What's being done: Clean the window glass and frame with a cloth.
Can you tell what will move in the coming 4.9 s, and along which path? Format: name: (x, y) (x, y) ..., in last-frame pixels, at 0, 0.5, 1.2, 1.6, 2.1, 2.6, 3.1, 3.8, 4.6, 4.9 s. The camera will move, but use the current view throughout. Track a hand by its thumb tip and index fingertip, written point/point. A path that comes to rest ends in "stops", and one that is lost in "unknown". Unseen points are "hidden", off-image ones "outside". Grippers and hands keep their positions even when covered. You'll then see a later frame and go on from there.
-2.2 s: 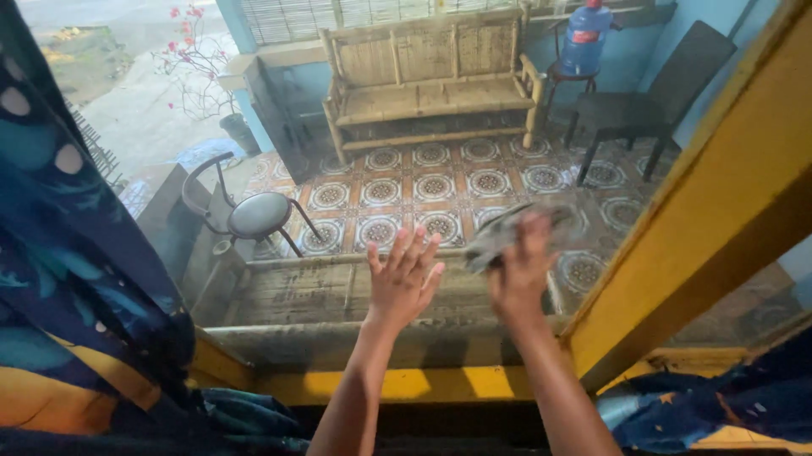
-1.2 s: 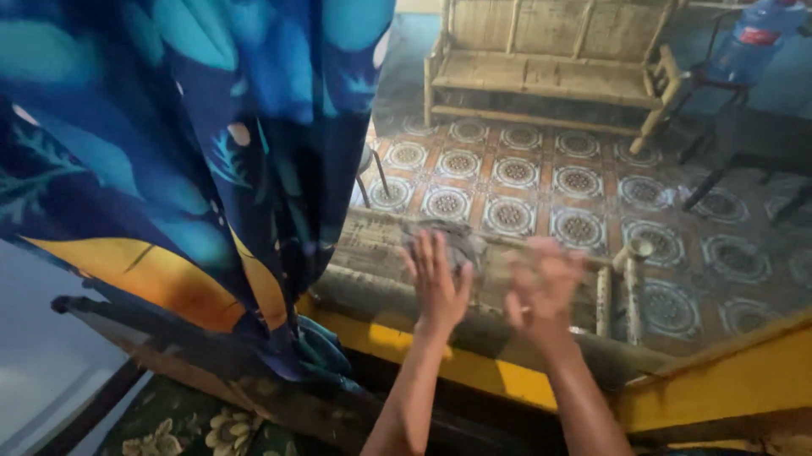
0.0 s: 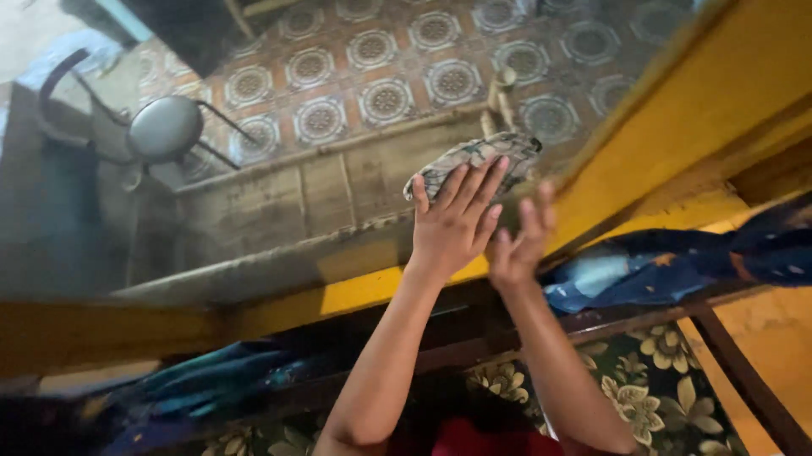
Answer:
grey checked cloth: (473, 166) (544, 175) (525, 167) (531, 184) (319, 229) (238, 243) (250, 250) (351, 229) (374, 213) (434, 215)
left hand: (500, 207)/(501, 166) (436, 212)/(434, 177) (446, 222)/(418, 171) (424, 230)/(403, 194) (378, 272)/(344, 251) (289, 240)/(226, 244) (299, 243)/(238, 260) (391, 233)/(338, 238) (413, 221)/(365, 210) (449, 226)/(432, 203)
right hand: (505, 220)/(528, 191) (495, 194)/(502, 176) (494, 189)/(506, 169) (492, 213)/(504, 188) (339, 253)/(304, 235) (406, 225)/(389, 205) (446, 223)/(433, 197) (465, 224)/(480, 194) (469, 214)/(496, 184) (473, 216)/(499, 186)

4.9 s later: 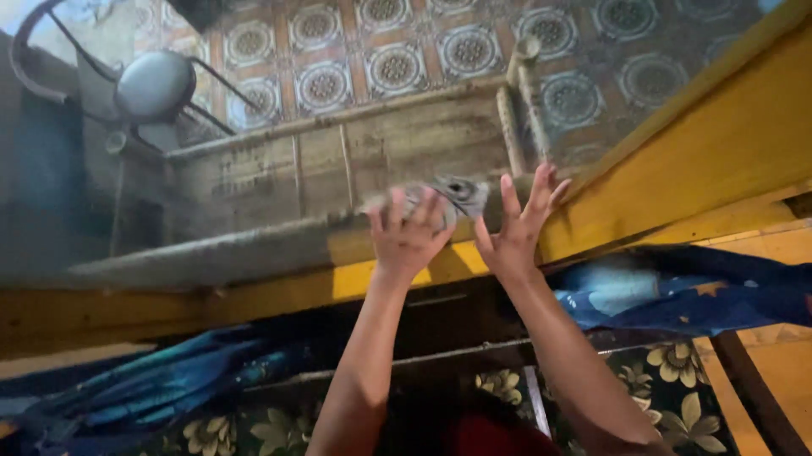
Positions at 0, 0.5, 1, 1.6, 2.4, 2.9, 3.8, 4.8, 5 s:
grey checked cloth: (431, 204) (434, 203) (497, 173) (515, 157) (547, 170) (471, 194) (500, 172) (485, 152) (383, 188)
left hand: (448, 217)/(429, 191) (458, 220)/(439, 190) (417, 231)/(399, 207) (393, 205)/(380, 181) (390, 209)/(379, 190) (389, 208)/(380, 190) (397, 218)/(388, 185) (353, 218)/(342, 191) (326, 227)/(304, 206)
right hand: (476, 209)/(509, 177) (487, 216)/(524, 188) (476, 194)/(508, 158) (501, 181)/(521, 152) (491, 193)/(528, 158) (453, 218)/(457, 188) (471, 192)/(481, 169) (458, 181)/(459, 148) (379, 211)/(362, 191)

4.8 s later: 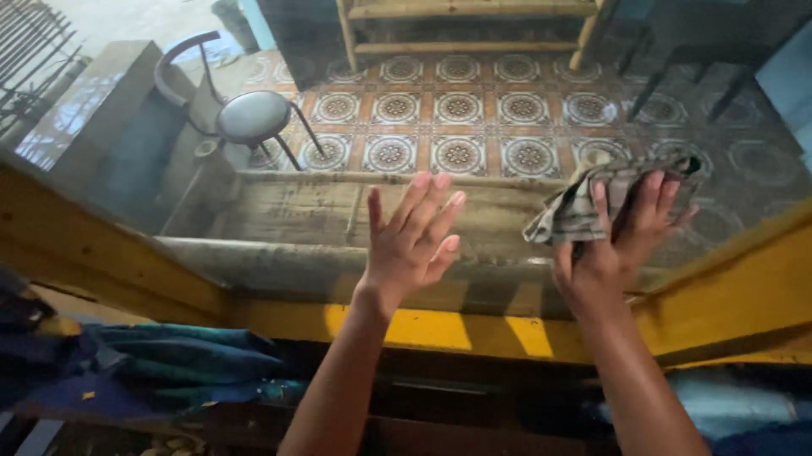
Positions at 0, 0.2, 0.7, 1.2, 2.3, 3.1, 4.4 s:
grey checked cloth: (609, 199) (487, 214) (429, 204) (417, 221) (397, 217) (509, 197) (588, 226)
left hand: (453, 233)/(457, 199) (420, 237)/(415, 204) (455, 278)/(460, 249) (444, 240)/(445, 208) (440, 241)/(424, 196) (548, 229)/(573, 197) (500, 231)/(508, 190)
right hand: (565, 227)/(585, 188) (471, 240)/(468, 210) (429, 243)/(417, 206) (521, 234)/(520, 216) (498, 242)/(511, 207) (547, 254)/(573, 230) (554, 257)/(570, 219)

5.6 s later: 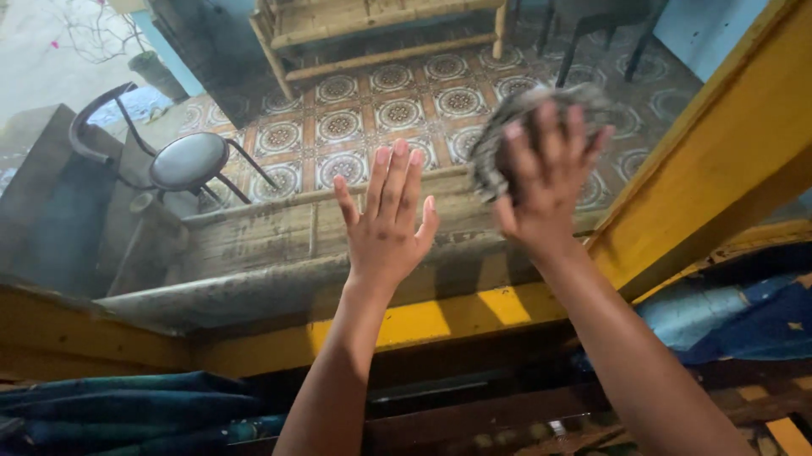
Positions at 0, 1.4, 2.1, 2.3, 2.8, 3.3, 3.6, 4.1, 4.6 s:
grey checked cloth: (535, 137) (538, 133) (454, 202) (504, 188) (456, 187) (470, 166) (552, 194) (559, 191) (538, 168)
left hand: (427, 198)/(415, 156) (417, 210)/(406, 163) (414, 215)/(400, 169) (407, 212)/(395, 167) (388, 210)/(373, 162) (394, 206)/(379, 161) (422, 211)/(413, 167) (460, 185)/(457, 135) (466, 166)/(463, 115)
right hand: (501, 186)/(513, 132) (494, 185)/(507, 131) (442, 233)/(426, 197) (472, 220)/(466, 182) (446, 218)/(428, 177) (453, 203)/(445, 158) (537, 228)/(524, 189) (544, 223)/(544, 175) (524, 201)/(524, 156)

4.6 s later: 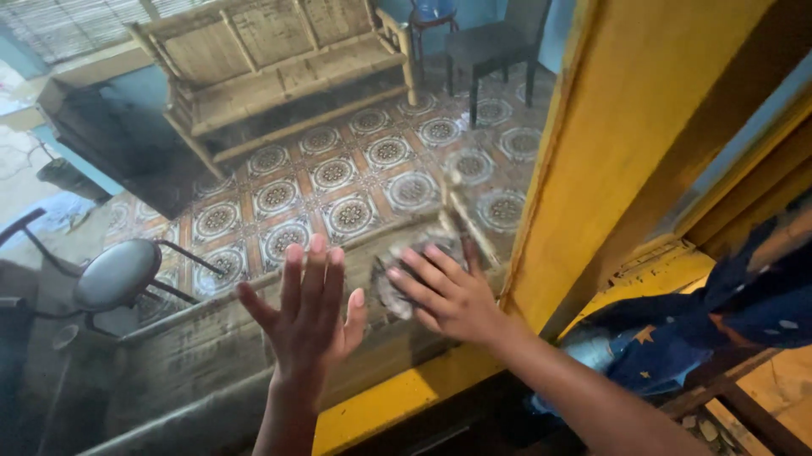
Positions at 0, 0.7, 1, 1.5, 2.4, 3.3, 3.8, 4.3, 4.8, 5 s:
grey checked cloth: (419, 270) (430, 266) (392, 229) (336, 263) (136, 348) (318, 325) (361, 307) (346, 301) (431, 262) (472, 241)
left hand: (353, 287)/(335, 251) (329, 295)/(302, 261) (300, 304)/(265, 279) (273, 362)/(245, 336) (230, 349)/(120, 337) (355, 344)/(326, 311) (392, 329)/(376, 300) (384, 322)/(356, 294) (376, 346)/(378, 317) (368, 326)/(348, 299)
right hand: (417, 296)/(401, 267) (415, 302)/(404, 271) (376, 272)/(373, 224) (313, 325)/(307, 266) (323, 334)/(305, 308) (418, 312)/(416, 280) (421, 311)/(429, 271) (414, 316)/(413, 284) (420, 302)/(433, 266) (434, 274)/(464, 249)

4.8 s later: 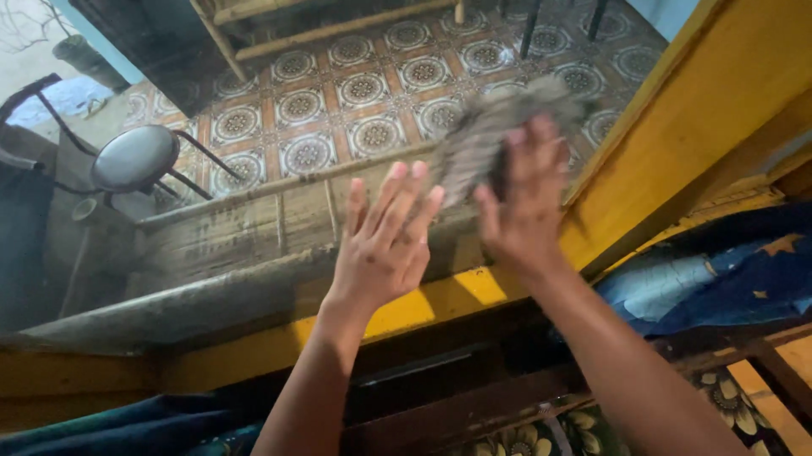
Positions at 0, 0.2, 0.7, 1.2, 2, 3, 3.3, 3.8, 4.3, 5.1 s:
grey checked cloth: (505, 137) (568, 112) (527, 108) (578, 86) (524, 115) (512, 231) (543, 445) outside hidden hidden
left hand: (421, 230)/(434, 189) (412, 209)/(399, 165) (404, 199)/(382, 156) (439, 139)/(437, 70) (433, 77)/outside (334, 321)/(295, 236) outside unknown
right hand: (478, 190)/(510, 139) (503, 157)/(557, 119) (479, 169)/(481, 126) (508, 152)/(539, 81) (503, 172)/(491, 121) (525, 262)/(517, 218) outside/(545, 413) outside unknown

